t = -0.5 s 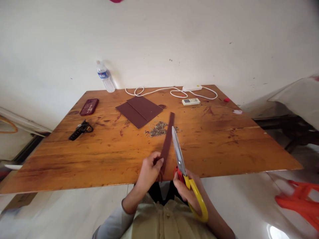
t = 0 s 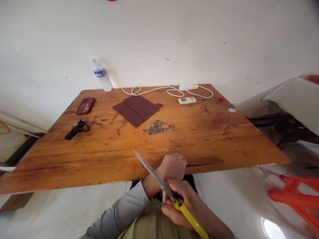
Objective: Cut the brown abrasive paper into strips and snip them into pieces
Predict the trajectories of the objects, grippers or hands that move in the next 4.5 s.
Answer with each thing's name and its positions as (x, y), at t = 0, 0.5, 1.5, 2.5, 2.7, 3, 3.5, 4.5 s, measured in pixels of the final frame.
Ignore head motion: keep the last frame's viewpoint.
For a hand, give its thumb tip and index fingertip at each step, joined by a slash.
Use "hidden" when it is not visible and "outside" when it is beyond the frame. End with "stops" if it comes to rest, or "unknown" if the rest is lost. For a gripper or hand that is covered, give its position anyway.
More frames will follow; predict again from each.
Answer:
brown abrasive paper strip: (199, 163) (188, 151) (166, 128) (151, 132) (143, 128) (145, 125) (143, 123) (139, 127)
scissors with yellow and red handles: (170, 195) (168, 203) (171, 184) (177, 168) (174, 180) (173, 177) (172, 178) (183, 183)
left hand: (183, 168)/(181, 173) (170, 156)/(171, 163) (159, 143)/(158, 148) (155, 147)/(153, 144) (150, 142)/(147, 141) (151, 143)/(148, 142) (149, 141)/(147, 142) (144, 141)/(139, 140)
right hand: (163, 209)/(172, 204) (161, 217)/(169, 210) (162, 193)/(168, 196) (180, 178)/(168, 177) (183, 190)/(167, 192) (180, 189)/(165, 189) (177, 191)/(164, 190) (191, 199)/(182, 190)

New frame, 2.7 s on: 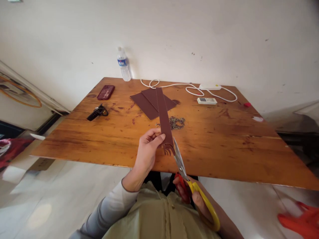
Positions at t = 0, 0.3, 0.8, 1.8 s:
scissors with yellow and red handles: (185, 177) (185, 174) (184, 175) (193, 183)
left hand: (169, 135)/(165, 134) (170, 136)/(166, 135) (168, 134)/(164, 135) (163, 133)/(157, 131)
right hand: (196, 189)/(175, 187) (193, 187)/(173, 184) (190, 188)/(173, 185) (202, 200)/(189, 189)

